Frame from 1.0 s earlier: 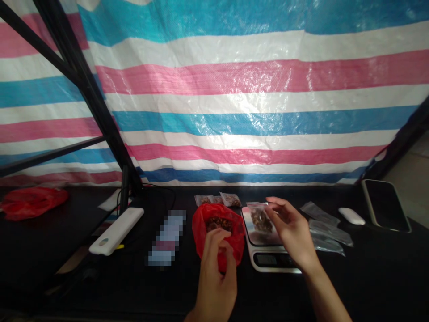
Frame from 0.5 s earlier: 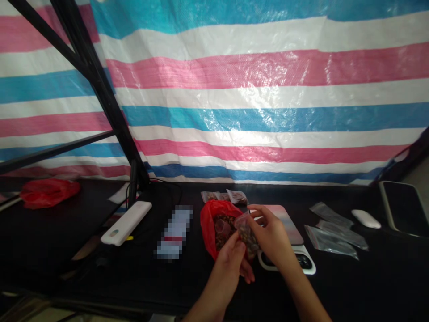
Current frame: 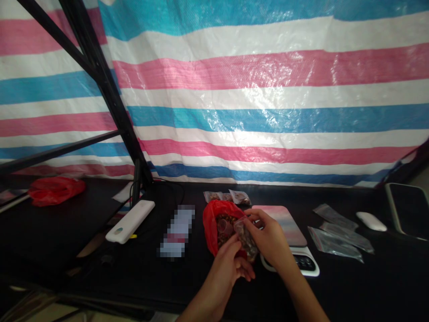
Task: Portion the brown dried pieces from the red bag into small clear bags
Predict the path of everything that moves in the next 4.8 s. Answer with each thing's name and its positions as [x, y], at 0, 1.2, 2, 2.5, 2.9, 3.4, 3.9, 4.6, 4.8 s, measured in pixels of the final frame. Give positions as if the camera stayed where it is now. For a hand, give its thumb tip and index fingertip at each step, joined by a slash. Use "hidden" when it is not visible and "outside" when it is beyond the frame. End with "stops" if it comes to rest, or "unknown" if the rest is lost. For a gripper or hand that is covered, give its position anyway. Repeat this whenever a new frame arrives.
small clear zip bag of brown pieces: [246, 237] [276, 228] [277, 226] [277, 226] [279, 226] [256, 221] [247, 243] stops
left hand: [244, 237]/[247, 233] [234, 240]/[230, 217] [259, 272]/[280, 269] unknown
right hand: [244, 218]/[243, 214] [280, 210]/[279, 208] [303, 218]/[297, 214] [309, 224]/[302, 220] [287, 219]/[287, 214] [263, 215]/[261, 208] [244, 225]/[239, 221] [245, 227]/[240, 226] [247, 226]/[241, 225]

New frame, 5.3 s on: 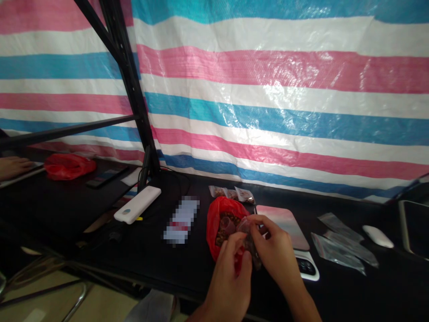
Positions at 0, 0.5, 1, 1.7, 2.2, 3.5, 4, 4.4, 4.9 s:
small clear zip bag of brown pieces: [249, 238] [246, 228] [282, 231] [283, 230] [283, 230] [283, 227] [259, 238] [256, 243] [249, 238]
left hand: [242, 250]/[247, 237] [242, 244]/[248, 228] [265, 278]/[285, 272] outside outside [248, 261]/[257, 242] [250, 247]/[244, 231] [253, 245]/[255, 251] [246, 249]/[256, 239]
right hand: [252, 222]/[247, 221] [255, 218]/[253, 211] [296, 216]/[294, 215] [321, 223]/[309, 220] [321, 226]/[309, 222] [298, 217]/[295, 218] [259, 220]/[261, 211] [251, 220]/[252, 215] [241, 216]/[239, 212]

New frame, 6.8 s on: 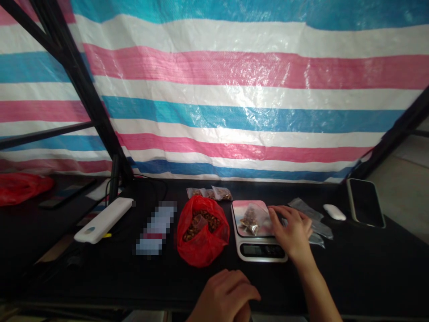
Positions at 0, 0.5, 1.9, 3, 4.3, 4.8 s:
small clear zip bag of brown pieces: [253, 220] [252, 220] [226, 231] [223, 235] [230, 191] [230, 191]
small clear zip bag: [320, 229] [320, 229] [320, 229] [320, 229] [320, 229] [302, 224]
left hand: [247, 297]/[262, 302] [270, 321]/outside [223, 217]/[225, 219] [216, 222]/[223, 228] [220, 235]/[234, 243] [246, 291]/[256, 305]
right hand: [270, 209]/[269, 209] [262, 211]/[262, 210] [227, 216]/[232, 210] [219, 226]/[225, 202] [235, 190]/[233, 188] [297, 222]/[291, 208]

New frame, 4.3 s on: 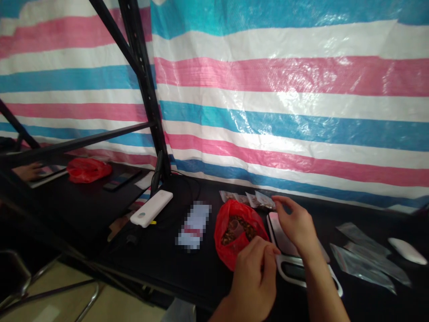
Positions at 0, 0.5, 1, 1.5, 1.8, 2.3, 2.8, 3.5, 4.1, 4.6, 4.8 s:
small clear zip bag: [379, 264] [361, 255] [354, 246] [253, 249] [244, 254] [223, 264] [216, 270] [213, 254] [213, 245] [217, 239] [216, 238]
small clear plastic scoop cup: [235, 224] [235, 224] [235, 224] hidden hidden hidden hidden [235, 233] [246, 233] [239, 235] [239, 231]
left hand: [269, 247]/[284, 259] [300, 317]/outside [282, 312]/[297, 319] [257, 255]/[244, 228] [251, 252]/[240, 234] [226, 266]/[231, 246] [220, 270]/[226, 251] [229, 249]/[218, 242] [226, 245]/[218, 236] [228, 240]/[226, 230] [225, 239]/[227, 231]
right hand: [278, 201]/[273, 198] [351, 250]/[342, 232] [358, 239]/[355, 233] [257, 264]/[251, 255] [261, 274]/[250, 254] [237, 269]/[223, 263] [236, 268]/[225, 270] [236, 239]/[232, 228] [247, 238]/[240, 227] [254, 245]/[234, 231] [252, 242]/[234, 222]

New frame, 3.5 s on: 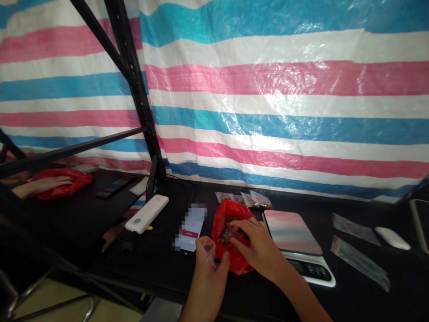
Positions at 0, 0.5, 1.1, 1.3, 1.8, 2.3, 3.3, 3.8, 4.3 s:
small clear zip bag: [210, 255] [211, 247] [216, 240] [214, 239] [212, 237] [209, 236] [214, 238] [233, 239] [241, 243]
small clear plastic scoop cup: [232, 233] [243, 233] [237, 235] [237, 231] [237, 233] [234, 234] [239, 232] [244, 223] [242, 237]
left hand: [227, 249]/[215, 243] [223, 245]/[215, 237] [226, 241]/[223, 230] [223, 240]/[224, 232] unknown
right hand: [233, 239]/[229, 228] [244, 237]/[236, 227] [251, 244]/[231, 231] [249, 241]/[231, 222] [249, 243]/[232, 227] [247, 247]/[225, 230] [247, 243]/[232, 226] [249, 229]/[243, 217] [245, 245]/[234, 230]

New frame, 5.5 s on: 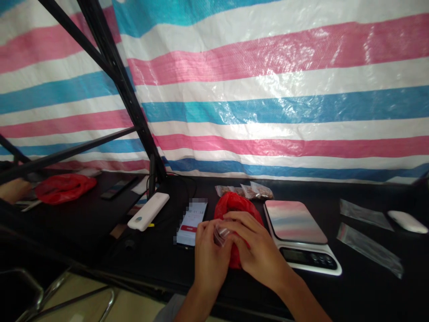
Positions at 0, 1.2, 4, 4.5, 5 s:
small clear zip bag: [219, 237] hidden hidden [201, 247] [222, 227]
small clear plastic scoop cup: [223, 233] [231, 243] [253, 259] [247, 209] [242, 223]
right hand: [237, 235]/[216, 226] [236, 246]/[226, 243] [263, 260]/[250, 249] [252, 213]/[246, 202] [248, 224]/[237, 214]

